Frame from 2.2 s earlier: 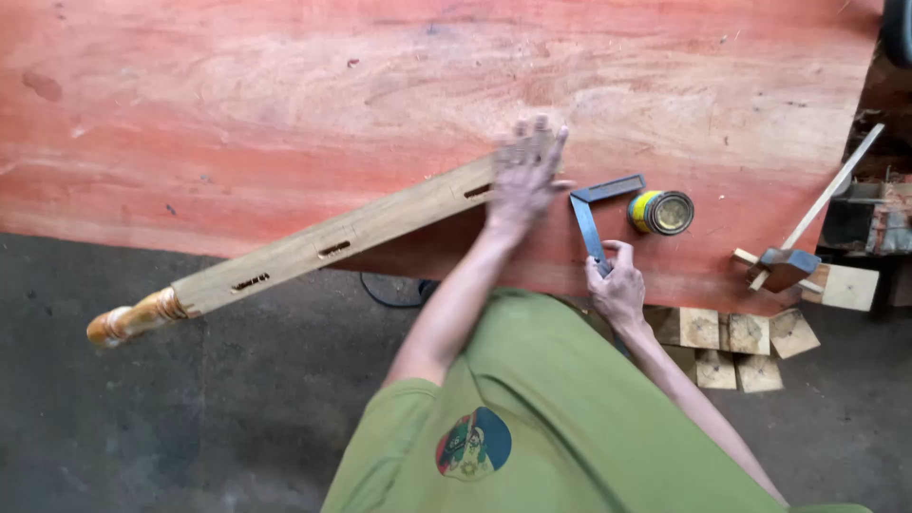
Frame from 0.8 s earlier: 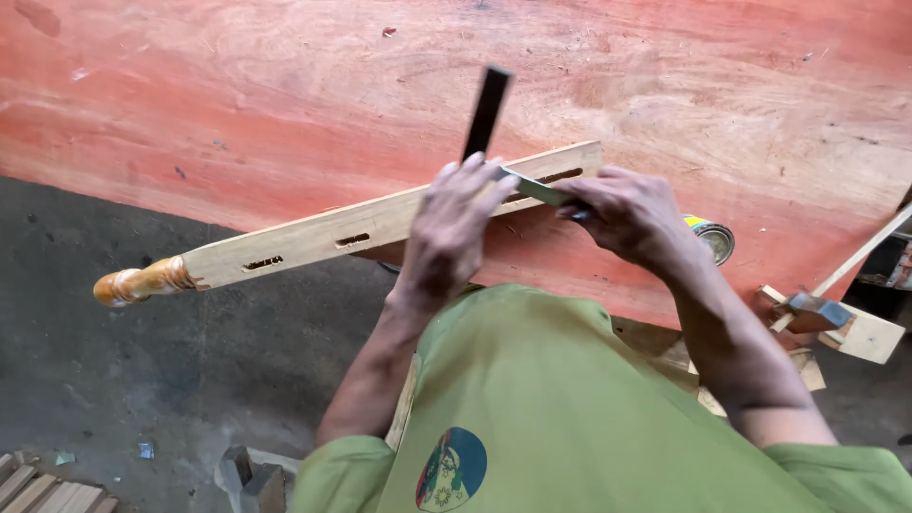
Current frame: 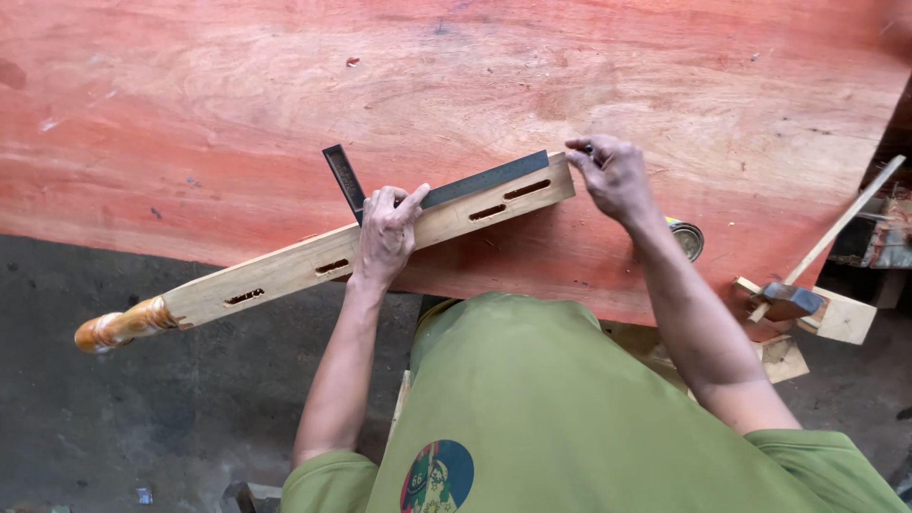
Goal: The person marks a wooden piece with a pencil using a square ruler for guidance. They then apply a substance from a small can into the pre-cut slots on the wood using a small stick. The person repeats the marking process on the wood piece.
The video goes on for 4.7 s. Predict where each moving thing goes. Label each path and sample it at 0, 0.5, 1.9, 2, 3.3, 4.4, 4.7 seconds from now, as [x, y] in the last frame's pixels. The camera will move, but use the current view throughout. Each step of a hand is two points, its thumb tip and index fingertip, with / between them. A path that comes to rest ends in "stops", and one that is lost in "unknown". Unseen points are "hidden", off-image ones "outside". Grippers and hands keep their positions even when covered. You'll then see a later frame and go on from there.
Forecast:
wooden leg with slots and turned end: [339, 254] [354, 251] [342, 251] [338, 254] [320, 259] [332, 259] [333, 260]
metal try square: [449, 192] [473, 182] [467, 184] [467, 185] [461, 187] [446, 217] [458, 237]
thin marking pencil: [590, 150] [596, 177] [603, 178] [587, 197] [495, 213] [507, 296] [539, 293]
left hand: [418, 206]/[427, 189] [438, 199]/[448, 179] [438, 199]/[444, 183] [438, 200]/[444, 184] [437, 200]/[443, 185] [424, 184]/[410, 178] [437, 197]/[431, 179]
right hand: [569, 153]/[564, 146] [567, 171]/[575, 155] [585, 161]/[581, 148] [588, 166]/[549, 159] [464, 205]/[466, 205] [484, 273]/[479, 267] [522, 273]/[525, 267]

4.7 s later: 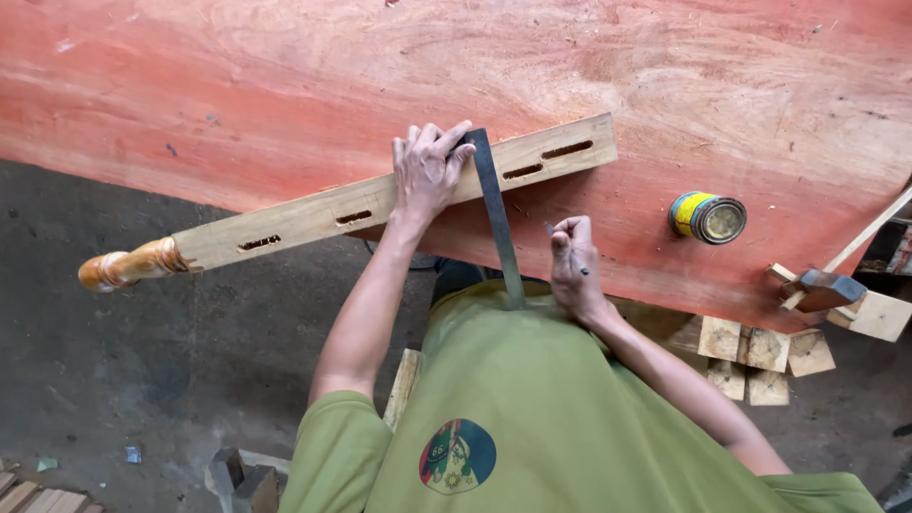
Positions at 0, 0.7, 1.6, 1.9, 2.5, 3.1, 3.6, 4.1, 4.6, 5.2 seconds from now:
wooden leg with slots and turned end: [359, 205] [358, 207] [354, 208] [355, 208] [329, 219] [334, 213] [375, 189] [391, 212] [399, 205] [404, 203]
metal try square: [492, 192] [492, 197] [492, 196] [491, 196] [469, 166] [593, 133] [548, 119] [463, 132] [469, 124] [476, 124]
thin marking pencil: [573, 256] [544, 215] [512, 188] [512, 186] [654, 313] [622, 239] [558, 242] [528, 211] [519, 210] [522, 200]
left hand: [474, 147]/[468, 129] [471, 150]/[468, 127] [469, 149]/[466, 132] [470, 148]/[466, 134] [403, 126]/[396, 126] [412, 233]/[407, 143] [392, 192]/[388, 165] [480, 247]/[474, 186] [471, 219]/[497, 178] [480, 217]/[503, 177]
right hand: [558, 233]/[558, 231] [537, 212]/[542, 207] [505, 183]/[505, 179] [507, 182]/[506, 178] [646, 251]/[641, 234] [610, 198]/[596, 196] [575, 197]/[562, 193] [511, 188]/[501, 191] [507, 186]/[499, 185] [505, 186]/[501, 183]

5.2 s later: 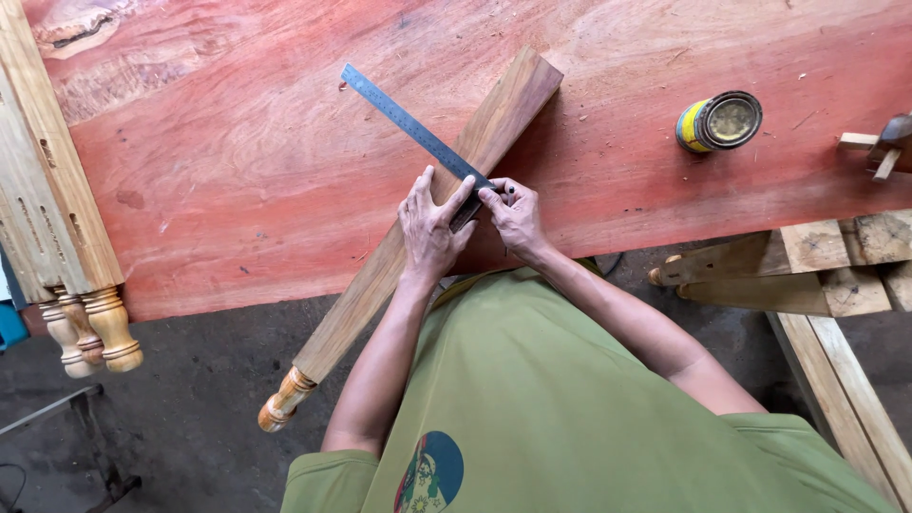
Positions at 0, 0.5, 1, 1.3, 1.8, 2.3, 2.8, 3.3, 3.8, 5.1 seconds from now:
wooden leg with slots and turned end: [408, 239] [407, 239] [405, 240] [405, 239] [399, 251] [387, 267] [388, 268] [382, 270] [362, 245] [376, 186]
metal try square: [436, 147] [436, 146] [435, 145] [438, 146] [438, 149] [436, 146] [436, 145] [622, 71] [599, 90] [599, 90]
thin marking pencil: [506, 192] [507, 192] [504, 192] [506, 192] [485, 147] [473, 164] [540, 156] [600, 150] [653, 143] [638, 165]
wooden marking gauge: [893, 143] [893, 143] [893, 143] [893, 143] [893, 143] [893, 143] [893, 143] [893, 143] [893, 143] outside
left hand: [475, 224]/[472, 181] [474, 223]/[471, 180] [474, 221]/[471, 179] [475, 221]/[472, 178] [474, 221]/[469, 182] [467, 220]/[471, 183] [470, 221]/[470, 184] [457, 229]/[408, 189] [409, 193]/[386, 174] [382, 207]/[347, 184]
right hand: [483, 187]/[481, 186] [482, 186]/[481, 187] [484, 187]/[481, 185] [484, 186]/[482, 184] [479, 155]/[468, 149] [480, 183]/[463, 172] [501, 179]/[511, 188] [621, 144]/[613, 157] [643, 172]/[655, 128] [906, 148]/outside

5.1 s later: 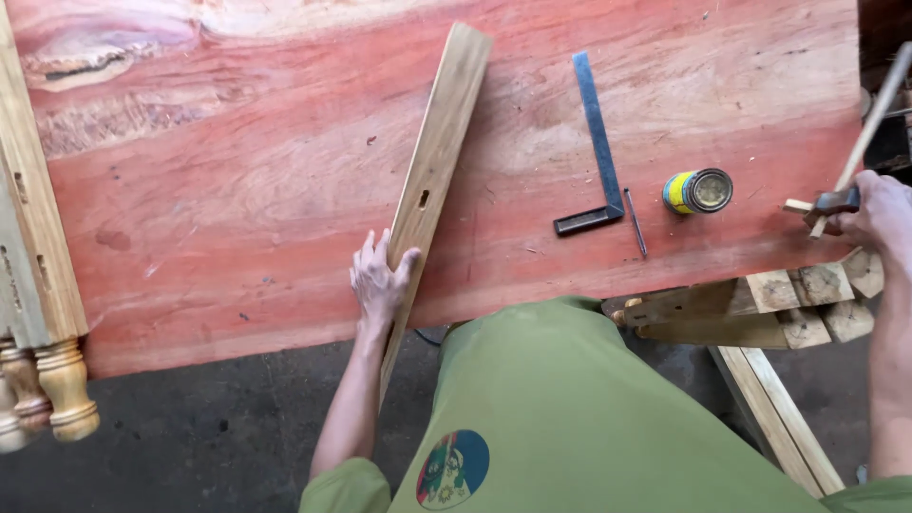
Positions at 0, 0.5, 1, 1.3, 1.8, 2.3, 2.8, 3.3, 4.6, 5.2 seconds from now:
wooden leg with slots and turned end: [413, 235] [412, 215] [410, 216] [413, 199] [406, 193] [398, 180] [400, 178] [393, 173] [398, 177] [392, 171]
wooden marking gauge: [836, 201] [785, 168] [701, 113] [526, 85] [429, 94] [417, 88] [414, 45] [413, 91] [413, 6] outside
left hand: [423, 255]/[385, 233] [436, 237]/[380, 209] [401, 68]/[356, 53] [443, 185]/[373, 152] [419, 187]/[379, 163] [414, 185]/[375, 160] [414, 183]/[375, 160] [411, 185]/[375, 158] [422, 185]/[377, 164] [418, 180]/[376, 161]

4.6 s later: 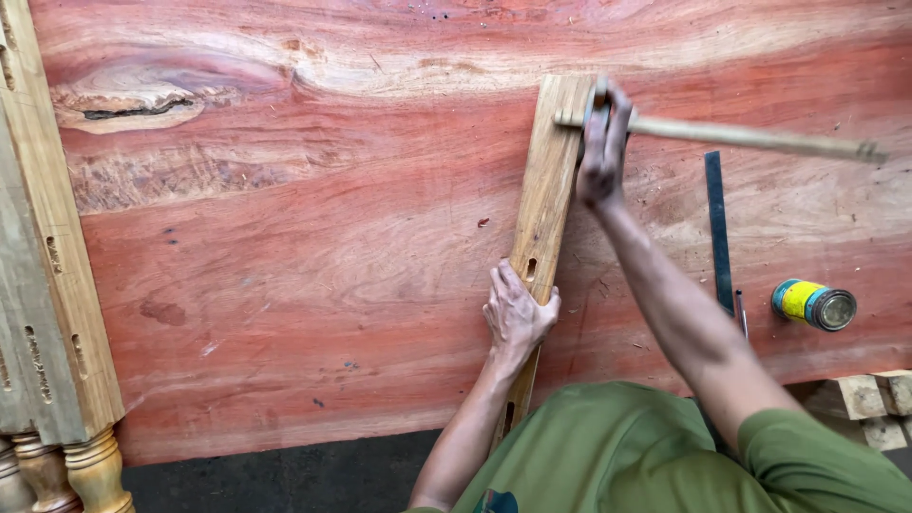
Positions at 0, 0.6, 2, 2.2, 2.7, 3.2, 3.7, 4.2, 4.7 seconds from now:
wooden leg with slots and turned end: [530, 282] [530, 280] [538, 285] [531, 302] [479, 347] [456, 334] stops
thin marking pencil: [742, 313] [742, 313] [742, 313] [742, 313] [742, 313] [744, 314] [768, 310] [845, 355] [648, 365]
wooden marking gauge: [601, 120] [603, 112] outside outside [892, 281] stops
small yellow-labelled tin can: [814, 304] [814, 304] [814, 304] [814, 304] [814, 304] [814, 304] [814, 304] [779, 354] [606, 372]
left hand: [554, 291]/[501, 261] [555, 289]/[505, 260] [562, 296]/[516, 264] [563, 321]/[511, 289] [522, 383]/[507, 345] [471, 370]/[499, 328] [521, 371]/[538, 327] [663, 423]/[636, 381] [642, 411]/[601, 364]
right hand: [600, 117]/[605, 85] [601, 106]/[608, 74] [891, 169]/outside [894, 270]/[903, 262] [883, 286]/outside [761, 338]/[769, 337] [753, 335]/[785, 330] [774, 397]/[843, 377] [645, 405]/[633, 369]

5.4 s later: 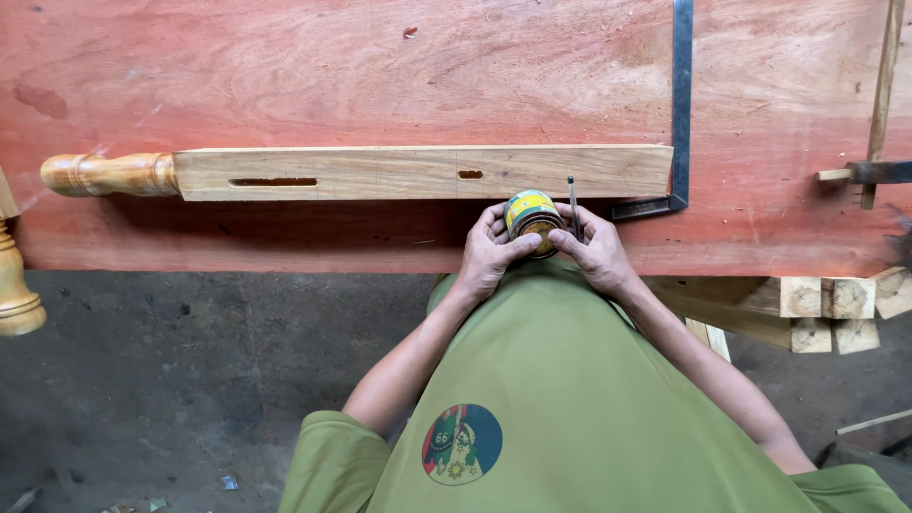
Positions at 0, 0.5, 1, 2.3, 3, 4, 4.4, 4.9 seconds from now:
right hand: [544, 232]/[543, 204] [539, 232]/[542, 202] [540, 227]/[542, 200] [556, 215]/[546, 211] stops

